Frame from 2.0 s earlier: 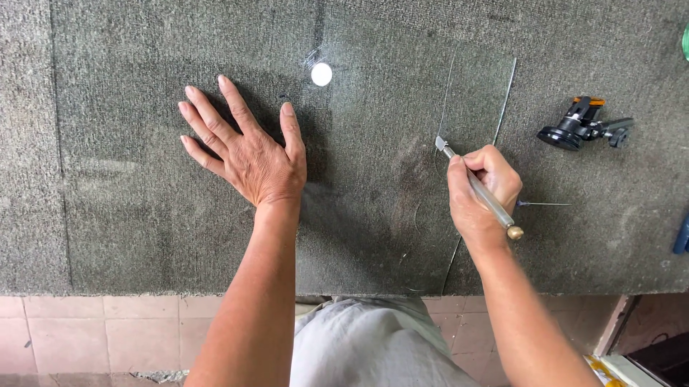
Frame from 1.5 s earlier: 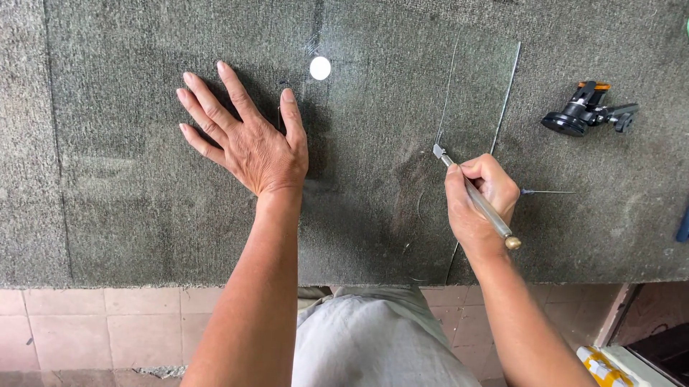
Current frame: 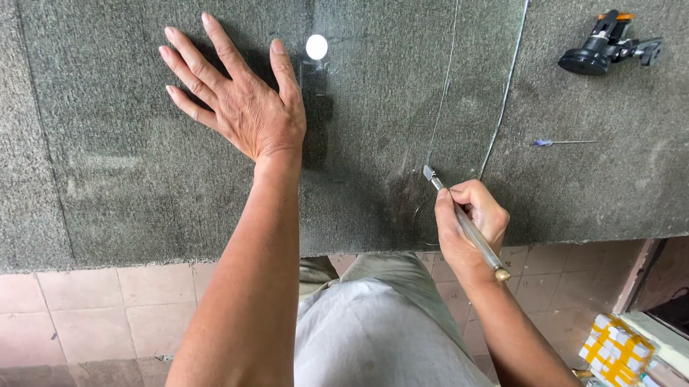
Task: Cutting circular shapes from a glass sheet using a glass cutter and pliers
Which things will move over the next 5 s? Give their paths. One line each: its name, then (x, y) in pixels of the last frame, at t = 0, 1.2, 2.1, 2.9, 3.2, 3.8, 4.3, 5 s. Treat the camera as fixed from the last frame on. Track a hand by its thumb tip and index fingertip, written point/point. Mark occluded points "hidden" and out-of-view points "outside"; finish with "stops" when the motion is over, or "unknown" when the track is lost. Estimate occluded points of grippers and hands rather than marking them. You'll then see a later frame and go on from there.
glass cutter with brass knob: (466, 225) (435, 322) (446, 297) (450, 296) (464, 280) (487, 295) (506, 300) (448, 285)
large glass sheet: (264, 113) (264, 113) (297, 117) (321, 126) (325, 133) (351, 174) (333, 197) (402, 280)
long glass strip: hidden hidden hidden hidden hidden hidden (496, 147) (478, 149)
left hand: (276, 39)/(203, 18) (269, 44)/(201, 20) (336, 250)/(330, 239) (321, 241)/(331, 239) (332, 237)/(342, 244) (434, 252)/(439, 288) (449, 263)/(450, 303) (378, 223)/(394, 257)
right hand: (445, 191)/(451, 210) (412, 298)/(419, 316) (451, 305)/(438, 297) (430, 305)/(424, 294) (449, 274)/(432, 287) (466, 270)/(456, 302) (488, 271)/(474, 314) (431, 265)/(420, 281)

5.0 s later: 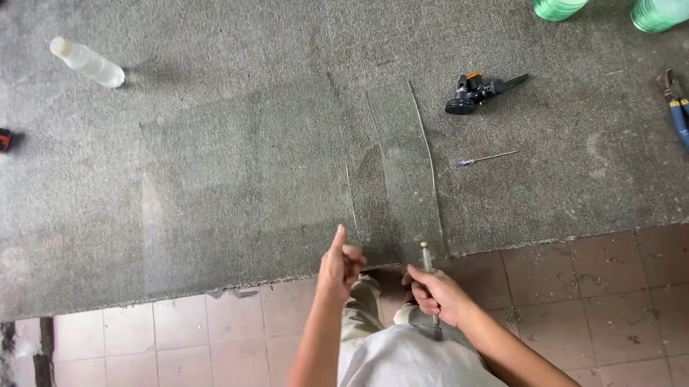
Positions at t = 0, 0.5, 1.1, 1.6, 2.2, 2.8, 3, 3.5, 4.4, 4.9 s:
glass cutter with brass knob: (431, 285) (533, 209) (492, 198) (470, 206) (472, 216) (437, 220) (435, 223) (443, 215) (561, 161) (627, 202)
small glass piece with round disc: hidden hidden hidden hidden hidden hidden hidden hidden (470, 233) (512, 191)
left hand: (342, 228)/(360, 252) (410, 273)/(405, 278) (417, 255)/(421, 260) (421, 250)/(426, 254) (421, 251)/(425, 254) (427, 256)/(431, 259) (427, 255)/(430, 255) (426, 256)/(426, 254) (466, 245)/(462, 241) (520, 201)/(513, 208)
right hand: (409, 269)/(405, 285) (511, 194)/(500, 212) (467, 211)/(467, 209) (448, 219)/(453, 217) (447, 227)/(461, 224) (416, 233)/(426, 230) (412, 237)/(423, 232) (423, 229)/(435, 229) (528, 160)/(527, 172) (601, 189)/(606, 184)

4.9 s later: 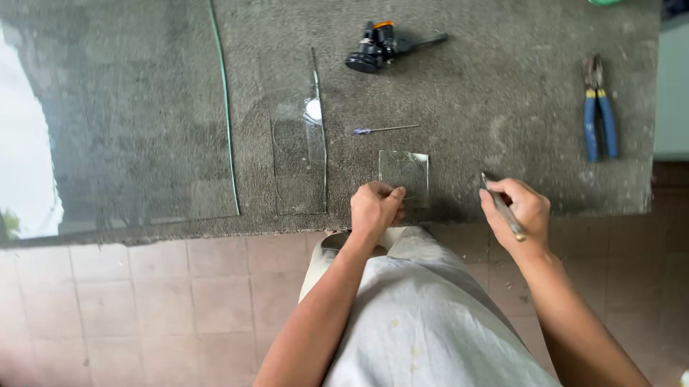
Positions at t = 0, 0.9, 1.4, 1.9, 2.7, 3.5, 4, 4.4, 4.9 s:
glass cutter with brass knob: (503, 209) (446, 238) (519, 313) (487, 283) (567, 293) (635, 322) (612, 328) (627, 331) (622, 320)
small glass piece with round disc: (404, 180) (406, 188) (481, 236) (444, 215) (533, 236) (594, 270) (590, 281) (594, 281) (577, 274)
left hand: (408, 192)/(403, 198) (402, 190)/(394, 154) (475, 233)/(467, 197) (436, 207)/(434, 203) (534, 234)/(525, 227) (597, 275)/(595, 268) (591, 287)/(594, 281) (591, 278)/(582, 271) (577, 281)/(574, 267)
right hand: (485, 191)/(489, 187) (433, 219)/(438, 223) (503, 288)/(506, 298) (495, 281)/(482, 289) (573, 294)/(564, 302) (607, 303)/(604, 302) (591, 307)/(586, 317) (605, 316)/(603, 319) (593, 301)/(598, 300)

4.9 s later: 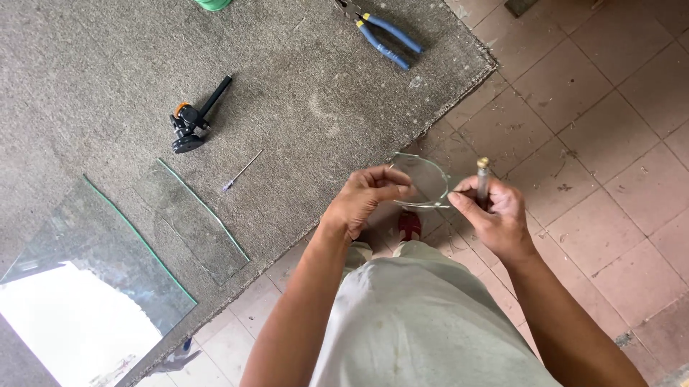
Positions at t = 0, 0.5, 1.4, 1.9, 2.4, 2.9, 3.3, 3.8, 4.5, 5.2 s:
glass cutter with brass knob: (482, 191) (392, 172) (361, 205) (392, 184) (413, 149) (442, 172) (461, 189) (427, 191) (455, 165) (352, 83)
small glass piece with round disc: (420, 181) (337, 166) (325, 161) (324, 164) (348, 155) (357, 159) (363, 159) (383, 150) (382, 151) (327, 187)
crescent-shaped glass offcut: hidden hidden hidden hidden hidden (330, 174) (277, 149) stops
left hand: (411, 190)/(412, 178) (327, 164)/(326, 159) (297, 152)/(279, 144) (311, 190)/(297, 188) (330, 166)/(320, 161) (316, 154)/(310, 152) (361, 171)/(328, 156) (374, 164)/(357, 132) (371, 162)/(353, 139) (317, 190)/(313, 194)
right hand: (449, 193)/(454, 189) (386, 173)/(386, 178) (354, 212)/(358, 205) (358, 182)/(354, 190) (373, 143)/(376, 152) (429, 154)/(414, 174) (450, 170)/(439, 195) (425, 186)/(423, 192) (456, 168)/(456, 166) (386, 59)/(393, 39)

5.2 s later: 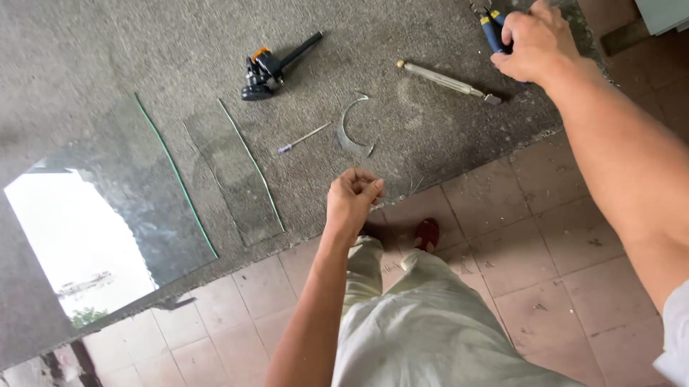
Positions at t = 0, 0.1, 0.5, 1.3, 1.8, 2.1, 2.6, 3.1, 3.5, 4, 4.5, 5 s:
glass cutter with brass knob: (447, 82) (447, 82) (447, 82) (447, 82) (447, 82) (447, 82) (447, 82) (447, 82) (447, 82) (443, 74) (439, 66) (436, 58)
long glass strip: (235, 172) (235, 172) (235, 172) (235, 172) (235, 172) (235, 172) (235, 172) (235, 172) (235, 172) (235, 172) (221, 190) (270, 184)
small glass piece with round disc: (394, 181) (395, 181) (414, 163) (424, 166) (426, 164) (429, 166) (351, 37) (349, 23) stops
blue-handled pliers: (495, 29) (501, 37) (501, 215) (457, 222) (470, 225) (479, 258) (510, 163) (448, 22) (436, 25) stops
left hand: (382, 181)/(378, 183) (385, 181)/(377, 180) (408, 163)/(393, 150) (418, 170)/(401, 138) (418, 160)/(407, 138) (416, 169)/(413, 135) (342, 39)/(334, 29) (317, 71)/(310, 63) (276, 253)/(271, 258) (235, 259)/(248, 256) (239, 267)/(246, 265) (271, 243)/(278, 245)
right hand: (492, 60)/(507, 40) (517, 72)/(520, 46) (502, 251)/(486, 245) (465, 246)/(460, 247) (465, 258)/(461, 250) (466, 273)/(462, 264) (497, 185)/(506, 181) (448, 33)/(447, 12) (360, 110)/(360, 103) (334, 133)/(331, 125) unknown

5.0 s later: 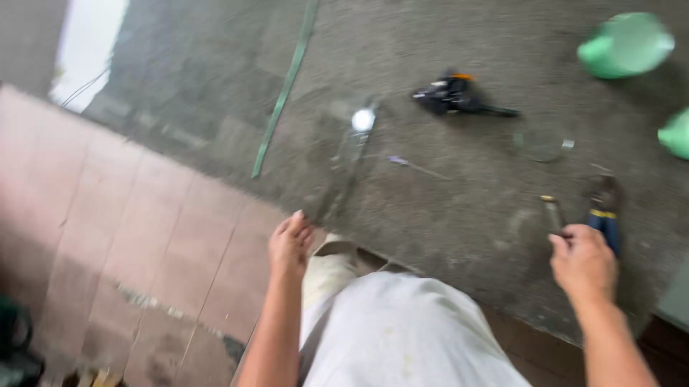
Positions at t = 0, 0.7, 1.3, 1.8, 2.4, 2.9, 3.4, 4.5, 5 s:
glass cutter with brass knob: (558, 228) (390, 207) (358, 189) (351, 207) (361, 225) (313, 192) (318, 201) (497, 244) (522, 288)
long glass strip: (342, 167) (327, 161) (334, 156) (329, 158) (336, 157) (319, 166) (321, 166) (326, 152) (326, 152)
small square glass piece: hidden hidden hidden hidden hidden hidden hidden (369, 217) (439, 226)
left hand: (299, 214)/(299, 217) (304, 217)/(302, 226) (311, 213)/(312, 221) (308, 211)/(309, 220) (312, 212)/(314, 220) (304, 216)/(308, 223) (304, 213)/(308, 216) (357, 231)/(355, 225) (428, 234)/(410, 229)
right hand: (552, 236)/(562, 232) (367, 218)/(371, 222) (336, 194)/(335, 189) (324, 205)/(329, 205) (331, 217)/(347, 225) (287, 191)/(295, 195) (290, 198)/(304, 202) (470, 221)/(467, 228) (516, 266)/(519, 264)

